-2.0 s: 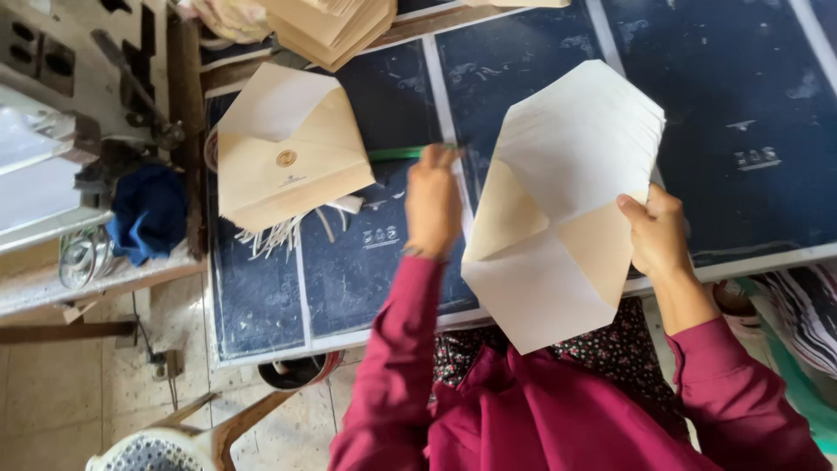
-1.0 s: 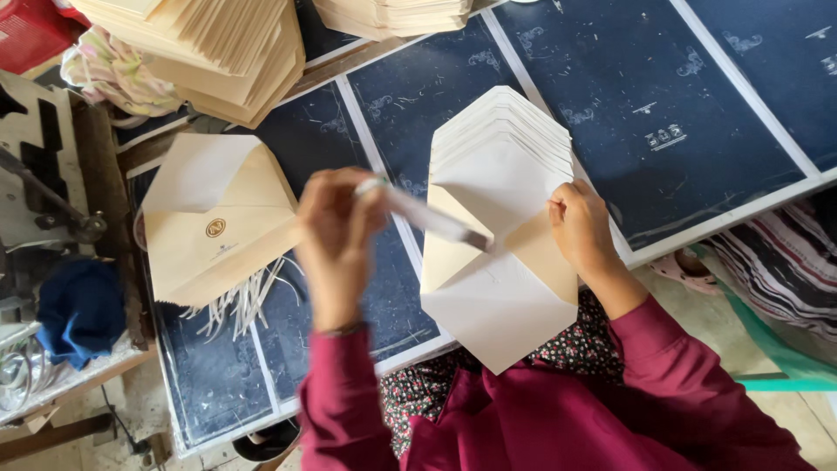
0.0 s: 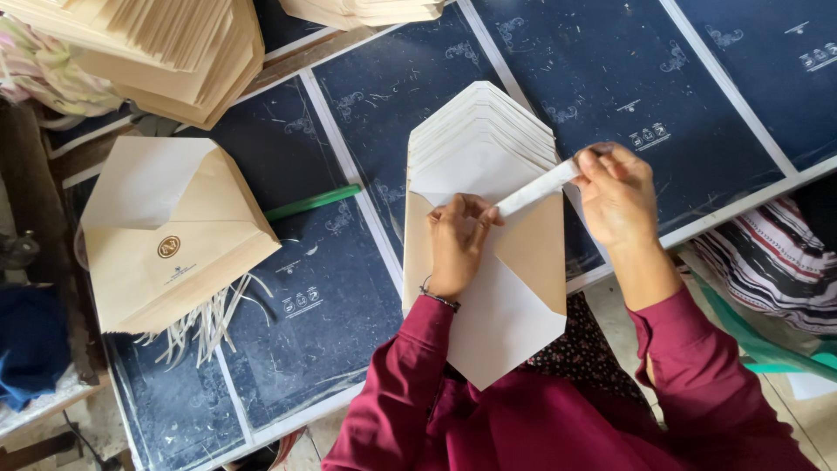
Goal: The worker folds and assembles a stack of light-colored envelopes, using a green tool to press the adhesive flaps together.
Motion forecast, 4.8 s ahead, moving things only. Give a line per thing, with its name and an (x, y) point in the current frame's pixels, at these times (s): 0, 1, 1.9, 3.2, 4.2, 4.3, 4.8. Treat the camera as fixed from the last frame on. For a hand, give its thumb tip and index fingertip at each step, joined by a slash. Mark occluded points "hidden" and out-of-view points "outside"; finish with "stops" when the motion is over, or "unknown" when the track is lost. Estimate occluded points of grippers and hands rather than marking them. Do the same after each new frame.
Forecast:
small knife with white handle: (539, 188) (622, 156) (622, 156) (622, 156) (622, 156) (622, 156) (598, 175)
left hand: (500, 215)/(491, 217) (523, 262)/(521, 216) (521, 272)/(502, 218) (524, 275)/(497, 216) (523, 275)/(496, 217) (522, 273)/(495, 216) (525, 273)/(514, 220)
right hand: (582, 163)/(589, 157) (551, 171)/(546, 159) (542, 167)/(543, 163) (521, 140)/(533, 132) (612, 151)/(616, 148) (632, 159)/(633, 160) (593, 189)/(598, 170)

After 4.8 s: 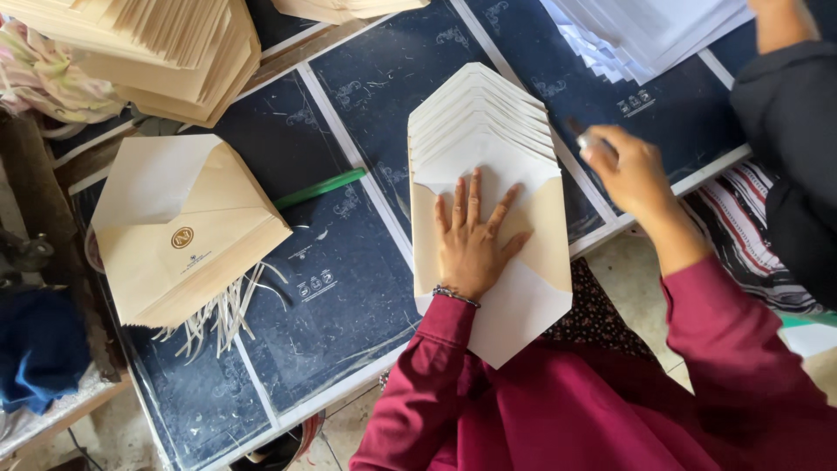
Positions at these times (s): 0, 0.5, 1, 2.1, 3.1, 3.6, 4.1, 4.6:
small knife with white handle: (591, 144) (553, 185) (543, 159) (516, 79) (518, 112) (506, 108) hidden hidden
bunch of white tape backing strips: hidden hidden hidden hidden (492, 127) (490, 101) (544, 34) (530, 101)
right hand: (588, 158)/(591, 140) (554, 212)/(554, 183) (557, 186)/(549, 150) (528, 93)/(509, 63) (510, 108)/(536, 130) (511, 120)/(513, 103) (598, 59)/(580, 71) (556, 106)/(551, 89)

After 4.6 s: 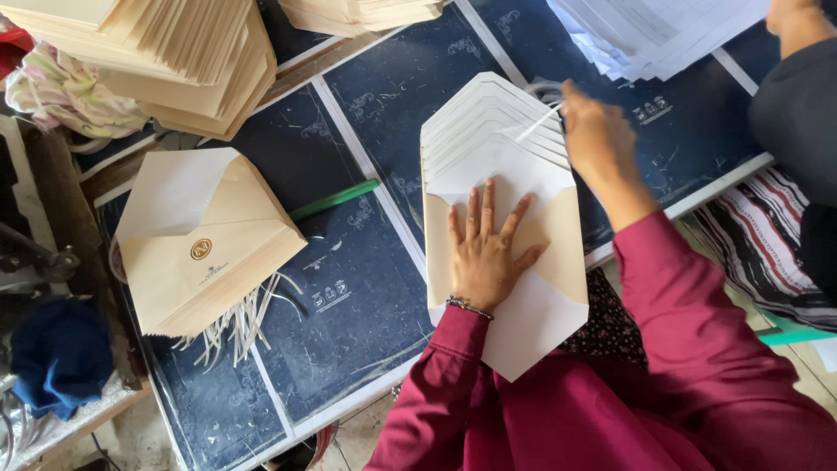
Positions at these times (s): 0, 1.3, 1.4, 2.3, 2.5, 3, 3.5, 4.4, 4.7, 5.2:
small knife with white handle: hidden hidden hidden hidden hidden (500, 243) (514, 259) (489, 79) (476, 40) (489, 117)
bunch of white tape backing strips: (544, 110) (432, 161) (428, 150) (492, 43) (540, 44) (452, 187) (355, 295) (211, 396) stops
left hand: (546, 255)/(529, 204) (544, 258)/(529, 219) (542, 258)/(529, 220) (543, 251)/(527, 205) (546, 250)/(525, 202) (483, 246)/(400, 200) (365, 327)/(375, 320) (541, 232)/(502, 192) (537, 250)/(498, 199) (543, 256)/(498, 201)
right hand: (571, 115)/(565, 98) (467, 171)/(441, 148) (464, 164)/(439, 142) (536, 40)/(510, 34) (568, 52)/(552, 63) (460, 193)/(478, 238) (495, 277)/(453, 239) (485, 97)/(491, 92) (467, 40)/(484, 46) (488, 134)/(490, 108)

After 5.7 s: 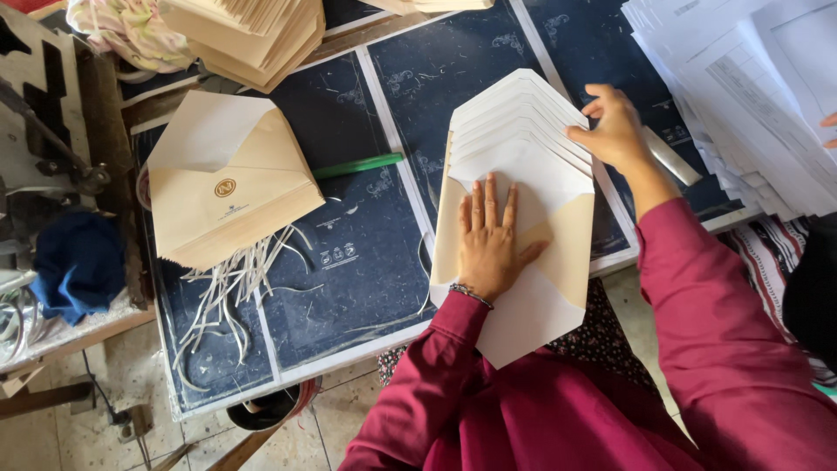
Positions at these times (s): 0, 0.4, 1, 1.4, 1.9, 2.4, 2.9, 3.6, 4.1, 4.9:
stack of cream envelopes with white lining: (515, 218) (494, 243) (473, 258) (470, 262) (479, 255) (478, 256) (473, 255) (479, 251) stops
left hand: (550, 255)/(516, 195) (502, 300)/(503, 228) (483, 312)/(447, 251) (484, 309)/(438, 250) (488, 230)/(492, 220) (511, 253)/(502, 238) (511, 251)/(498, 251) (512, 240)/(498, 237) (469, 235)/(478, 238) (495, 226)/(498, 228)
right hand: (565, 133)/(583, 89) (568, 209)/(596, 158) (528, 217)/(535, 195) (485, 246)/(449, 239) (458, 273)/(470, 278) (523, 199)/(529, 180) (525, 188)/(508, 198) (526, 194)/(538, 170) (484, 264)/(464, 239) (478, 246)/(469, 231)

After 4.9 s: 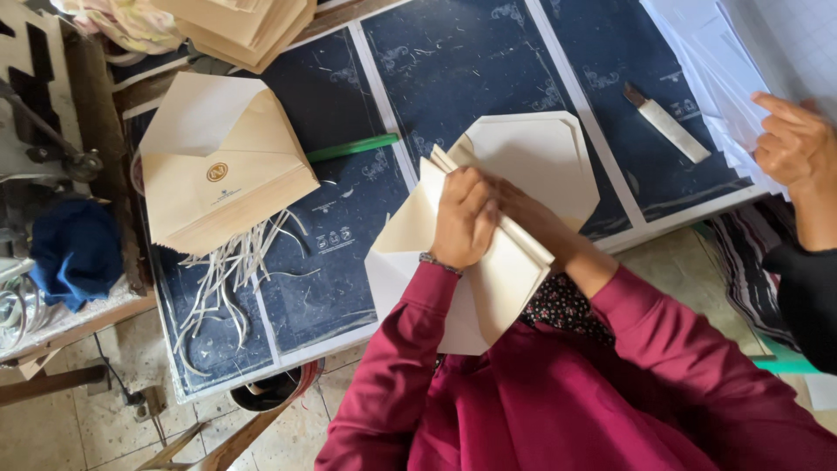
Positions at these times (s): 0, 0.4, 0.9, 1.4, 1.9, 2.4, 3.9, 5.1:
stack of cream envelopes with white lining: (481, 233) (480, 232) (481, 230) (468, 235) (495, 222) (526, 175) (474, 187) (488, 165)
left hand: (493, 210)/(497, 212) (533, 214)/(528, 200) (535, 203)/(530, 193) (486, 191)/(499, 190) (556, 169)/(546, 167) (421, 184)/(421, 156) (447, 245)/(416, 244) (408, 273)/(413, 264)
right hand: (477, 231)/(468, 215) (540, 140)/(536, 132) (543, 138)/(548, 113) (486, 224)/(464, 183) (617, 165)/(608, 159) (559, 212)/(578, 167) (478, 226)/(489, 165) (532, 231)/(533, 201)

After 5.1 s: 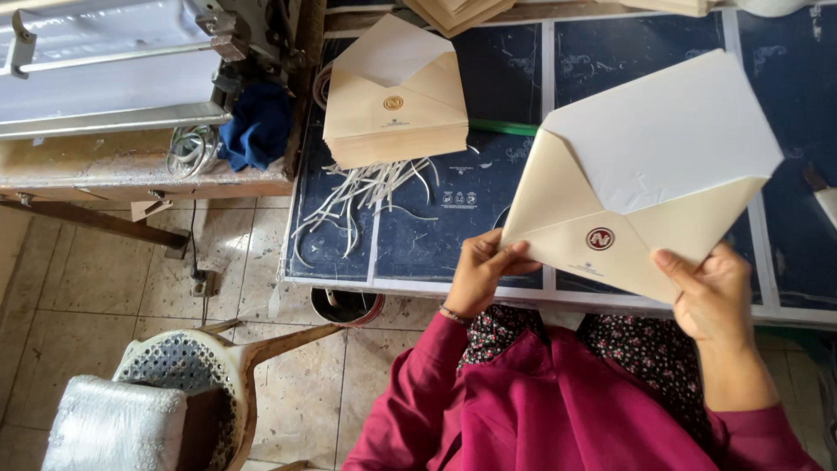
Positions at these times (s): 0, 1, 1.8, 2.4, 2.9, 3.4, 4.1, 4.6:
stack of cream envelopes with white lining: (634, 190) (416, 90) stops
stack of floral printed envelopes: hidden hidden outside outside outside (690, 81) (676, 189) (673, 195)
left hand: (526, 254)/(531, 249) outside outside outside outside (566, 61)/(591, 35) (583, 216)/(599, 140) (590, 202)/(580, 176)
right hand: (659, 265)/(670, 239) (669, 257)/(671, 250) (669, 266)/(665, 259) (666, 266)/(663, 257) (664, 261)/(661, 255) (761, 278)/outside (713, 276)/outside (833, 271)/outside

